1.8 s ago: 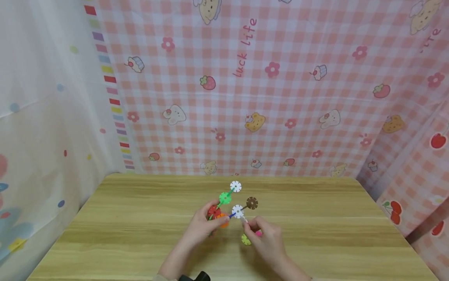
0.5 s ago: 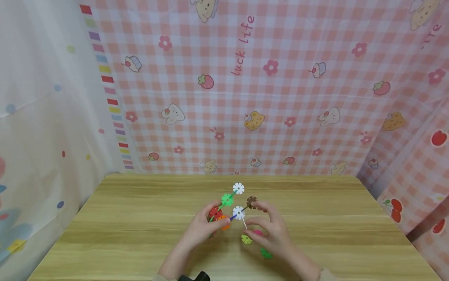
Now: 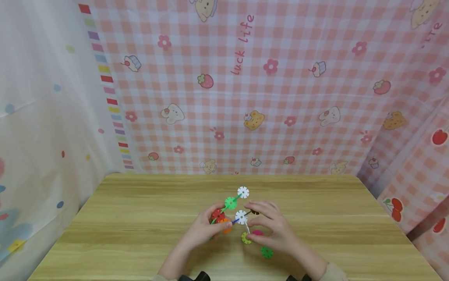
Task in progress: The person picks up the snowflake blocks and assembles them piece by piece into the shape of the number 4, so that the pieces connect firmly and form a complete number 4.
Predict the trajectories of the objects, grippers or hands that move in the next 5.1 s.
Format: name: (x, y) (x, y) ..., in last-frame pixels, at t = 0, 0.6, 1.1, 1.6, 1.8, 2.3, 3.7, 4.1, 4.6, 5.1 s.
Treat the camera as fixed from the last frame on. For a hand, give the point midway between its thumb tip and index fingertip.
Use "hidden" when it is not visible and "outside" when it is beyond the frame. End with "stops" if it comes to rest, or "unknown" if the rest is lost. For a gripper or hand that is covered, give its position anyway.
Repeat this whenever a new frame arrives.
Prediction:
multicolored snowflake block assembly: (230, 216) (232, 218) (231, 219) (231, 213) (230, 212) (232, 209) (223, 207) stops
white snowflake block: (247, 228) (248, 231) (248, 232) (246, 228) (246, 227) (248, 223) (241, 221) stops
left hand: (229, 210) (230, 211) (230, 212) (224, 202) (222, 201) (220, 199) (231, 204) (230, 203) stops
right hand: (245, 228) (246, 232) (246, 233) (245, 228) (245, 226) (247, 223) (239, 219) (239, 218) (260, 220) (260, 243)

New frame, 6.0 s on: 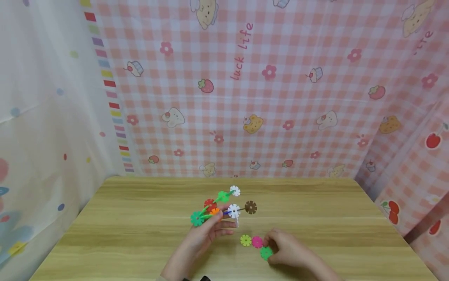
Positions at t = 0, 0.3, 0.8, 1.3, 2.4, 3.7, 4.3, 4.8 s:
green snowflake block: (266, 253) (266, 252) (245, 238) (236, 233) (237, 232) stops
right hand: (264, 249) (264, 248) (243, 239) (234, 234) (234, 232) (232, 231) (232, 229) (232, 227)

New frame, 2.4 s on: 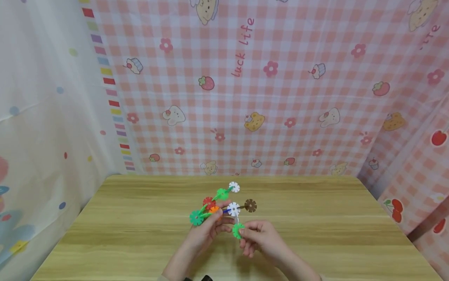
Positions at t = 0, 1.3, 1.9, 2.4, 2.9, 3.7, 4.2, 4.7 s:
green snowflake block: (239, 231) (237, 230) (237, 229) (238, 227) (237, 228) (232, 225) stops
right hand: (236, 231) (233, 230) (233, 228) (234, 226) (233, 227) (250, 226) (252, 237) (255, 235)

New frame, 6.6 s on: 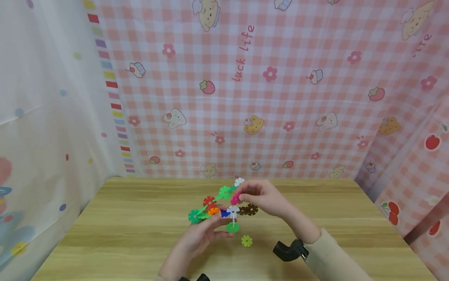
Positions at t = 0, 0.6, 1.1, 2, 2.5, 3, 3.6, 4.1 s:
right hand: (235, 194) (233, 199) (233, 198) (230, 208) (231, 207) (232, 208) (245, 201) (257, 207)

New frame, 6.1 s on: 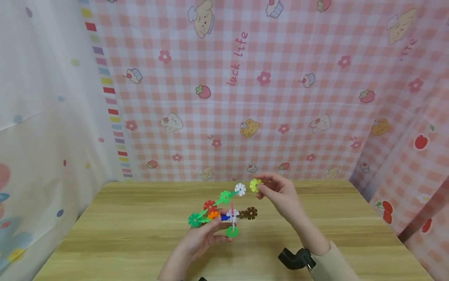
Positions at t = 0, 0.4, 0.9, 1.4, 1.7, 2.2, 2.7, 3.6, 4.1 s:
yellow snowflake block: (256, 186) (234, 191) (231, 196) stops
right hand: (253, 181) (232, 186) (229, 191) (228, 193) (229, 201) (231, 206) stops

